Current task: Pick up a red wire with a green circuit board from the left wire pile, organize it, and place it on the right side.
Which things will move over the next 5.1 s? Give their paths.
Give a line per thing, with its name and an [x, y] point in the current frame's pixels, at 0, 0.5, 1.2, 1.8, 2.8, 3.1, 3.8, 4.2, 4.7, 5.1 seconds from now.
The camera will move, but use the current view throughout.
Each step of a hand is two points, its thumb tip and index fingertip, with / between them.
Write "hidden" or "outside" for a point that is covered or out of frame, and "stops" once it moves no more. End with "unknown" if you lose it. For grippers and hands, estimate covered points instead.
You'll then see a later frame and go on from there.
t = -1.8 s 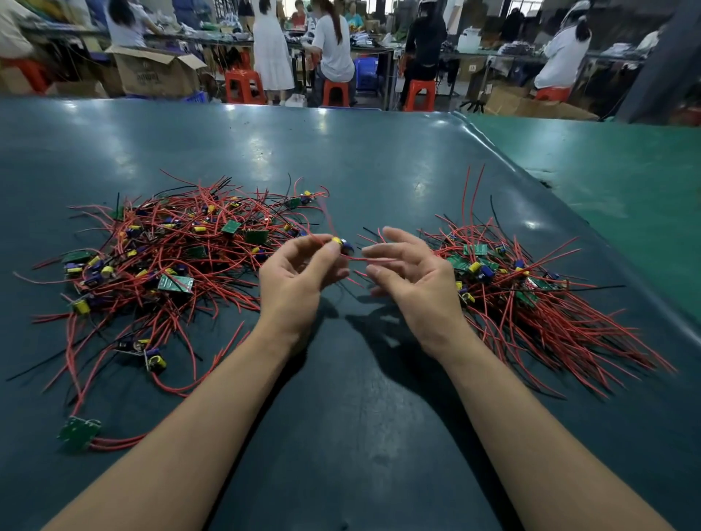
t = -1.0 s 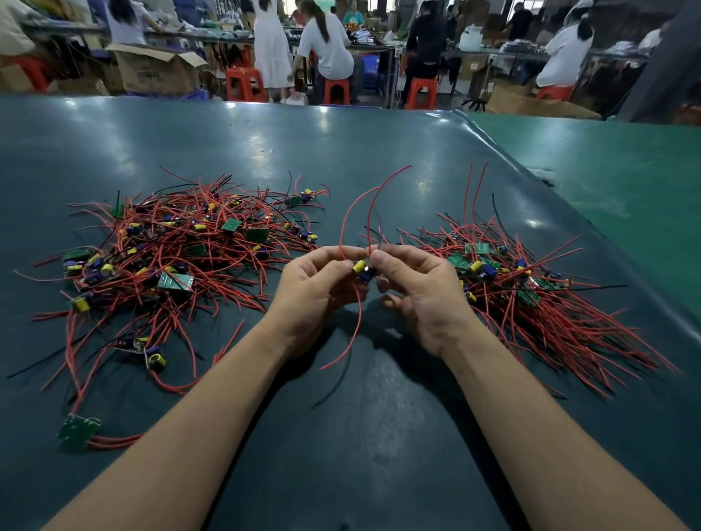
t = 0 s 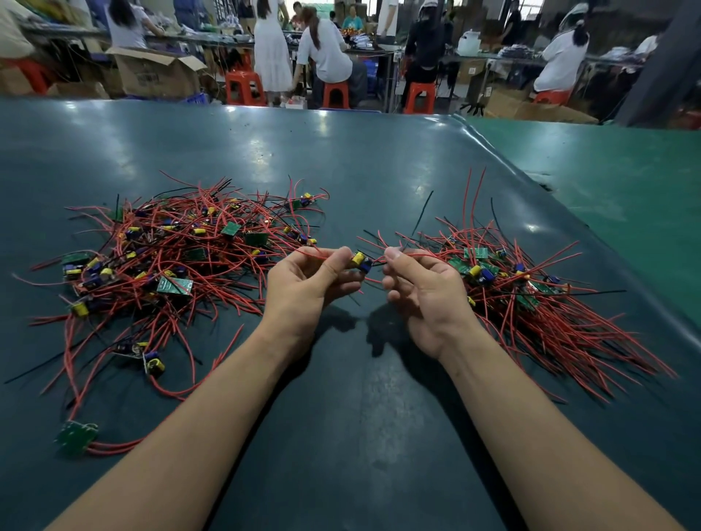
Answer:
small green circuit board with red wires: [361, 262] [366, 273] [360, 269] [361, 272] [362, 271] [362, 269] [342, 257] [312, 256] [351, 296] [361, 297]
left hand: [346, 255]/[344, 258] [363, 269]/[367, 262] [368, 269]/[363, 266] [367, 274]/[364, 272] [372, 274]/[365, 271] [373, 275]/[366, 270] [355, 260]/[349, 251] [313, 227]/[320, 242] [362, 257]/[357, 282] [370, 277]/[381, 293]
right hand: [381, 252]/[394, 256] [368, 263]/[364, 257] [419, 236]/[414, 240] [445, 246]/[450, 222] [412, 239]/[412, 251] [447, 228]/[437, 241] [470, 230]/[465, 230] [435, 261]/[425, 235] [367, 262]/[366, 282] [371, 263]/[357, 269]

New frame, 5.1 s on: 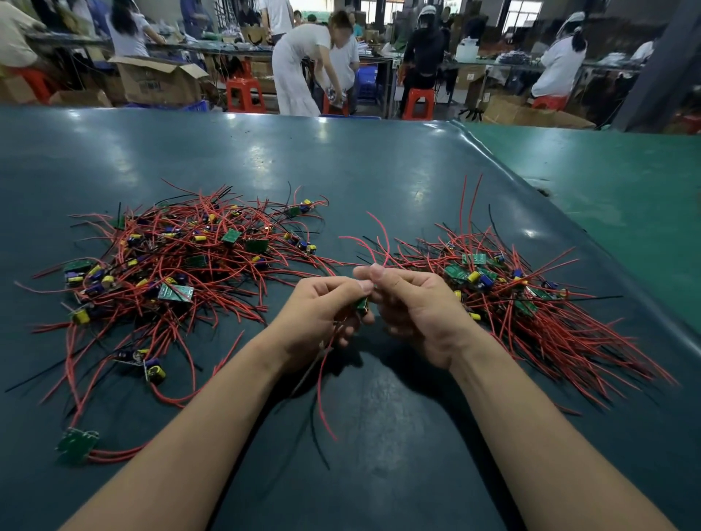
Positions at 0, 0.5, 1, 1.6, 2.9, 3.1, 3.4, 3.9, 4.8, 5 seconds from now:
small green circuit board with red wires: [360, 303] [360, 321] [355, 305] [356, 323] [407, 282] hidden hidden hidden hidden hidden
small green circuit board with red wires: [231, 235] [231, 235] [231, 235] [231, 235] [231, 235] [231, 235] [231, 235] [239, 236] [383, 251] [382, 247]
left hand: [369, 283]/[380, 299] [383, 308]/[384, 325] [371, 286]/[379, 304] [373, 306]/[375, 325] [316, 256]/[320, 261] [288, 268]/[273, 251] [266, 278]/[253, 264] [266, 249]/[267, 240] [370, 308]/[362, 307] [336, 289]/[313, 260]
right hand: [370, 269]/[356, 275] [414, 245]/[403, 252] [426, 234]/[400, 247] [389, 258]/[382, 263] [450, 246]/[430, 258] [424, 254]/[404, 264] [422, 249]/[422, 246] [416, 259]/[404, 258] [402, 248]/[396, 245] [404, 246]/[402, 244]

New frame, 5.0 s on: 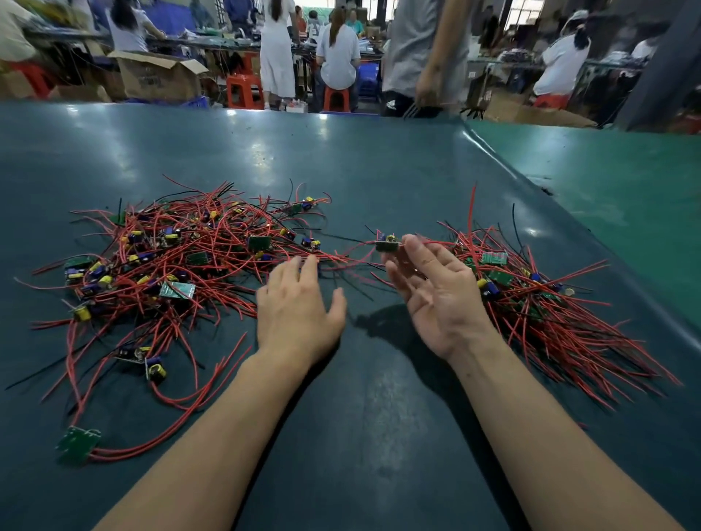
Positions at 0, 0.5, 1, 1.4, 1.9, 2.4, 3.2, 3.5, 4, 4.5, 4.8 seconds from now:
small green circuit board with red wires: [387, 245] [355, 259] [350, 270] [376, 290] [387, 312] [377, 294] [384, 320] [383, 318] [345, 243] [338, 262] [349, 269]
left hand: [339, 288]/[315, 258] [361, 264]/[364, 265] [348, 258]/[366, 264] [372, 282]/[382, 288] [386, 300]/[399, 317] [380, 290]/[395, 303] [382, 311]/[392, 328] [383, 312]/[393, 328] [342, 252]/[351, 246] [355, 256]/[336, 267] [365, 268]/[374, 269]
right hand: [408, 244]/[406, 242] [370, 271]/[375, 257] [383, 259]/[368, 270] [378, 263]/[370, 271] [422, 245]/[423, 251] [410, 239]/[392, 259] [425, 240]/[426, 240] [443, 240]/[441, 235] [349, 280]/[348, 246] [351, 281]/[360, 234] [370, 265]/[366, 265]

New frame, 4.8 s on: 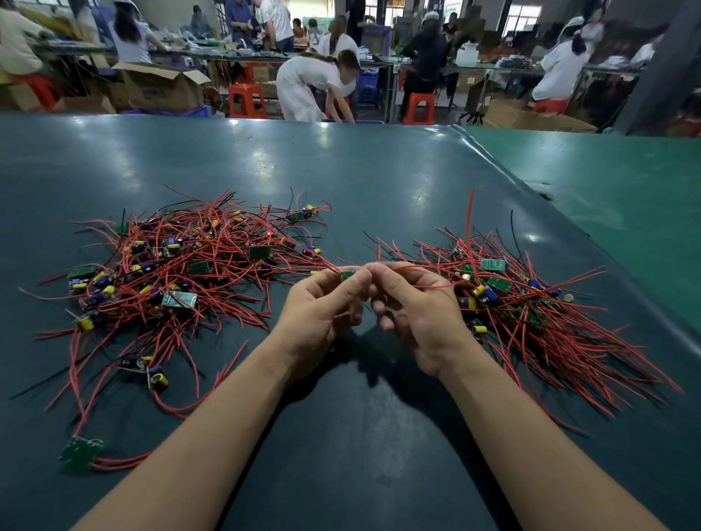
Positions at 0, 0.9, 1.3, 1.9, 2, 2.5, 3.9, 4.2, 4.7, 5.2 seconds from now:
small green circuit board with red wires: [348, 277] [354, 280] [333, 268] [352, 278] [344, 274] [347, 278] [476, 275] stops
small green circuit board with red wires: [316, 280] [316, 280] [316, 280] [316, 280] [316, 280] [316, 280] [316, 280] [316, 280] [316, 280] [290, 263]
left hand: [364, 276]/[373, 277] [369, 277]/[358, 296] [351, 263]/[338, 286] [367, 271]/[359, 292] [352, 268]/[347, 290] [357, 257]/[362, 303] [241, 281]/[222, 256] [233, 256]/[229, 246] [321, 283]/[320, 253] [296, 271]/[294, 251]
right hand: [369, 273]/[365, 273] [420, 246]/[406, 252] [463, 246]/[436, 252] [409, 250]/[394, 258] [444, 242]/[430, 248] [345, 300]/[342, 277] [377, 274]/[367, 297] [378, 273]/[368, 297] [376, 274]/[367, 293] [417, 266]/[414, 268]

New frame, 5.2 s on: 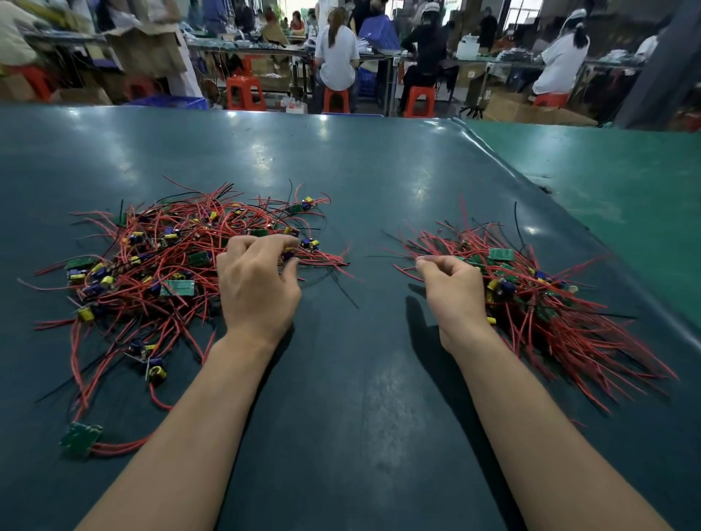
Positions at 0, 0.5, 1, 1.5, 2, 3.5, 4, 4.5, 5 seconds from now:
small green circuit board with red wires: [289, 254] [315, 232] [371, 257] [346, 249] [236, 225] stops
small green circuit board with red wires: hidden hidden hidden hidden hidden [359, 297] [357, 273] [359, 272] [365, 269]
left hand: [295, 262]/[293, 242] [313, 244]/[311, 235] [369, 277]/[364, 268] [344, 259]/[343, 253] [265, 260]/[254, 236] [350, 274]/[352, 258] [363, 278]/[349, 294] [357, 279]/[357, 263] [361, 281]/[349, 279]
right hand: [417, 258]/[414, 260] [371, 278]/[372, 260] [382, 256]/[371, 254] [368, 271]/[366, 255] [373, 270]/[366, 275] [358, 288]/[362, 269] [368, 274]/[367, 259] [363, 280]/[373, 274] [376, 262]/[376, 266]

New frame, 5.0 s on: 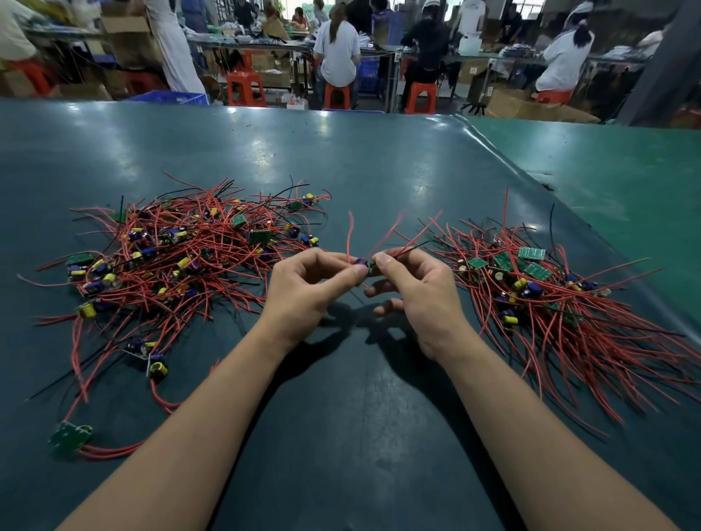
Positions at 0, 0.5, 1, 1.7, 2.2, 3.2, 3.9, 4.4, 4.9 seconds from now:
small green circuit board with red wires: [366, 266] [357, 269] [358, 264] [358, 268] [359, 270] [348, 268] [376, 268] [380, 278] [381, 276]
left hand: [362, 278]/[349, 276] [335, 253]/[336, 246] [354, 262]/[357, 262] [352, 262]/[352, 268] [354, 264]/[350, 270] [362, 271]/[342, 270] [371, 278]/[368, 264] [365, 285]/[372, 274] [369, 280]/[368, 281]
right hand: [376, 258]/[376, 263] [374, 259]/[377, 268] [377, 255]/[377, 262] [423, 240]/[419, 253] [431, 236]/[428, 252] [356, 272]/[351, 256] [387, 249]/[378, 246] [378, 259]/[371, 258] [400, 241]/[391, 256]

